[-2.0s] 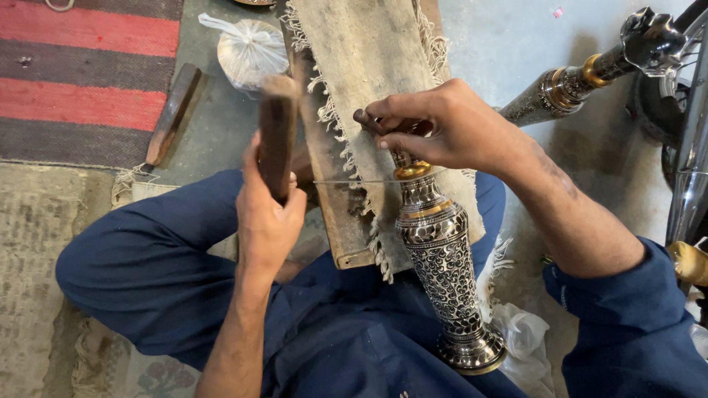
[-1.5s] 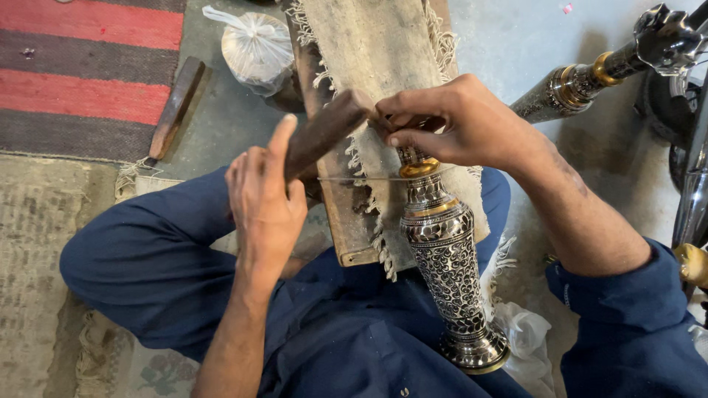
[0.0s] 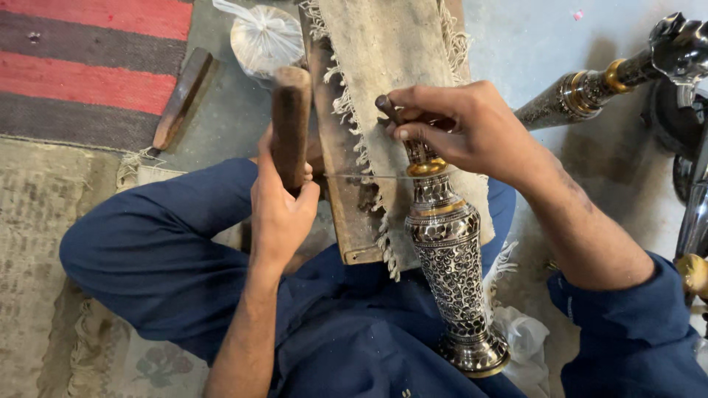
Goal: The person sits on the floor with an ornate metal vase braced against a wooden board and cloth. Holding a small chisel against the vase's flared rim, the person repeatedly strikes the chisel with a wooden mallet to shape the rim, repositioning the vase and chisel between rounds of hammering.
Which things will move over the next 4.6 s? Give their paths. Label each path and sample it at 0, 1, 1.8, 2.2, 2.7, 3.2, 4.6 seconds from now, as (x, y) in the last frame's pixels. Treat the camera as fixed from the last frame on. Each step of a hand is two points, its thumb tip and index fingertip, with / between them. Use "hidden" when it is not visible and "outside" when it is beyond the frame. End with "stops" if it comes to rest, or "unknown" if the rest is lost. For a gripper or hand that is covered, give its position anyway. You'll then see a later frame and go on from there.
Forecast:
wooden mallet stick: (290, 133) (302, 154) (344, 105) (326, 104) (328, 107) (285, 97) (281, 162)
small metal chisel: (392, 113) (423, 108) (422, 108) (421, 109) (422, 110) (424, 112) (452, 101)
left hand: (311, 179)/(279, 121) (317, 191)/(290, 136) (319, 148)/(343, 75) (315, 143)/(327, 66) (301, 141)/(319, 73) (299, 131)/(282, 59) (353, 193)/(326, 135)
right hand: (405, 132)/(389, 97) (427, 129)/(422, 90) (426, 130)/(423, 92) (429, 131)/(425, 95) (430, 130)/(426, 99) (432, 130)/(426, 96) (449, 120)/(450, 82)

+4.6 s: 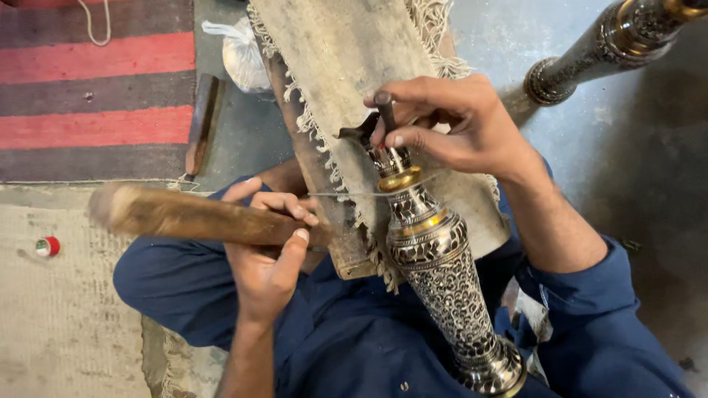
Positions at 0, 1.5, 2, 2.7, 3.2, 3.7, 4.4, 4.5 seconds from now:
wooden mallet stick: (210, 219) (247, 103) (265, 126) (260, 118) (249, 115) (255, 204) (305, 278) (305, 278)
small metal chisel: (387, 116) (385, 121) (388, 122) (385, 124) (379, 121) (494, 62) (501, 123) (506, 135)
left hand: (303, 229)/(257, 180) (229, 150)/(247, 73) (232, 153)/(254, 85) (237, 147)/(238, 79) (250, 163)/(218, 81) (264, 233)/(243, 194) (422, 89)/(431, 80) (420, 103)/(442, 90)
right hand: (392, 136)/(375, 98) (393, 138)/(380, 102) (396, 139)/(381, 99) (395, 138)/(377, 103) (386, 139)/(372, 102) (473, 82)/(480, 40) (492, 143)/(499, 104) (499, 153)/(499, 116)

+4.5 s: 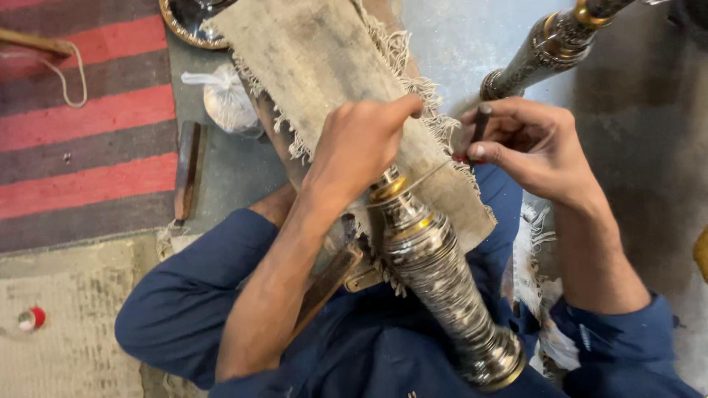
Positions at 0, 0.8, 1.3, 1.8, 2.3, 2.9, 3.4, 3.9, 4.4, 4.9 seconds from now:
wooden mallet stick: (321, 290) (321, 290) (308, 302) (249, 207) (257, 183) (244, 183) (245, 177) (263, 173) (224, 181) (242, 178)
small metal chisel: (478, 133) (367, 145) (334, 158) (333, 156) (335, 156) (337, 155) (338, 155) (338, 156) (338, 157) (335, 149)
left hand: (401, 116)/(418, 103) (364, 140)/(370, 143) (311, 330)/(307, 296) (280, 242)/(257, 213) (264, 214)/(231, 163) (261, 207)/(236, 155) (260, 203)/(229, 163) (257, 202)/(234, 151) (245, 199)/(222, 150) (255, 205)/(229, 160)
right hand: (476, 148)/(470, 117) (378, 163)/(358, 131) (353, 174)/(325, 145) (352, 173)/(326, 142) (350, 173)/(324, 142) (355, 170)/(329, 140) (357, 170)/(329, 140) (357, 172)/(330, 142) (357, 172)/(330, 142) (355, 161)/(328, 137)

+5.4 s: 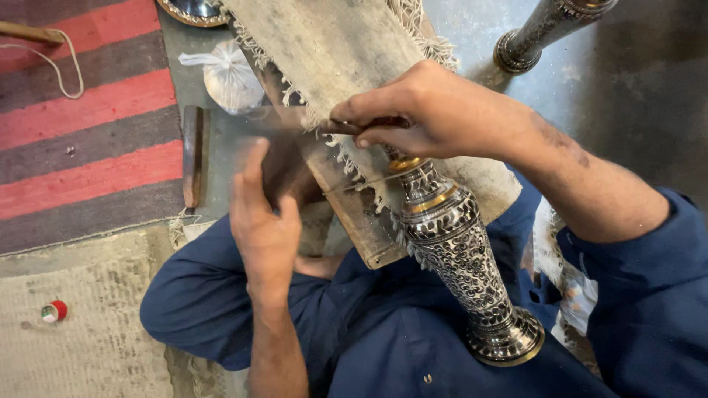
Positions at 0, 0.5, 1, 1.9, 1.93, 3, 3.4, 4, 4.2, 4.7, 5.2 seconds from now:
wooden mallet stick: (277, 171) (226, 235) (271, 141) (289, 133) (283, 132) (283, 126) (290, 130) (277, 145) (275, 152) (296, 243) (333, 298)
small metal chisel: (345, 129) (391, 101) (390, 101) (392, 108) (393, 105) (396, 105) (399, 110) (383, 114) (380, 117) (547, 48) hidden
left hand: (279, 187)/(253, 153) (320, 224)/(264, 181) (269, 179)/(253, 104) (258, 155)/(263, 80) (260, 155)/(260, 79) (261, 152)/(270, 83) (264, 153)/(265, 70) (257, 169)/(267, 105) (265, 169)/(264, 101) (319, 274)/(292, 226) (372, 164)/(421, 127)
right hand: (370, 146)/(343, 124) (399, 117)/(381, 78) (399, 121)/(383, 83) (402, 122)/(390, 91) (403, 121)/(390, 89) (407, 117)/(387, 86) (406, 120)/(385, 88) (397, 129)/(373, 99) (397, 132)/(370, 99) (534, 72)/(534, 51) (513, 250)/(499, 244)

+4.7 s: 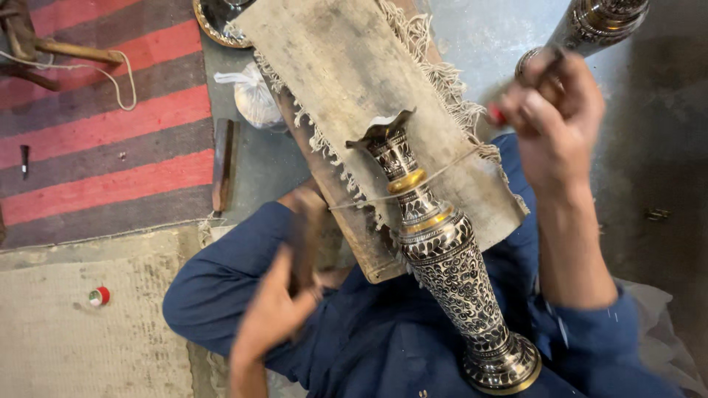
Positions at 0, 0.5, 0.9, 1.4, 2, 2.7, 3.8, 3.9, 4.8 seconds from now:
wooden mallet stick: (303, 252) (338, 304) stops
ornate black and silver vase: (447, 263) (447, 263) (448, 263) (448, 270) (446, 263) (463, 249) (443, 261) stops
fringed beige cloth: (360, 97) (360, 97) (360, 97) (360, 97) (360, 97) (341, 100) (351, 117) stops
thin string: (378, 199) (378, 199) (378, 199) (378, 199) (386, 201) (364, 204) (355, 219) (355, 219) (396, 186)
left hand: (318, 284)/(297, 238) (365, 186)/(410, 155) (394, 175)/(411, 152) (356, 212)/(386, 178) (378, 217)/(374, 202) (375, 254)/(377, 233) (325, 220)/(327, 202) (332, 195)/(326, 170) (373, 202)/(370, 197)
right hand: (528, 103)/(530, 81) (515, 275)/(502, 269) (494, 285)/(469, 267) (497, 292)/(450, 281) (440, 338)/(487, 265) (507, 321)/(482, 277) (483, 297)/(475, 265) (511, 261)/(509, 253) (459, 178)/(425, 164)

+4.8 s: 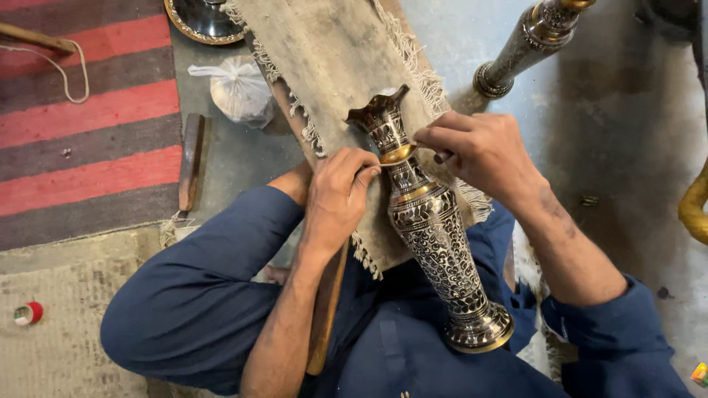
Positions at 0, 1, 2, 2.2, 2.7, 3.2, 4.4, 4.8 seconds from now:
wooden mallet stick: (326, 304) (326, 304) (326, 263) (288, 238) (320, 207) (316, 198) (330, 196) (332, 196)
small metal chisel: hidden (472, 121) (373, 152) (372, 155) (363, 160) (358, 161) (366, 161) (368, 162)
thin string: (387, 165) (366, 176) stops
left hand: (376, 168)/(373, 164) (368, 104)/(369, 95) (331, 291)/(322, 271) (315, 270)/(300, 234) (330, 239)/(313, 209) (327, 229)/(302, 187) (317, 222)/(299, 174) (316, 219)/(300, 172)
right hand: (449, 150)/(421, 135) (482, 127)/(473, 117) (383, 171)/(366, 148) (383, 174)/(365, 147) (375, 177)/(355, 149) (373, 179)/(351, 150) (380, 177)/(359, 154) (381, 176)/(362, 154)

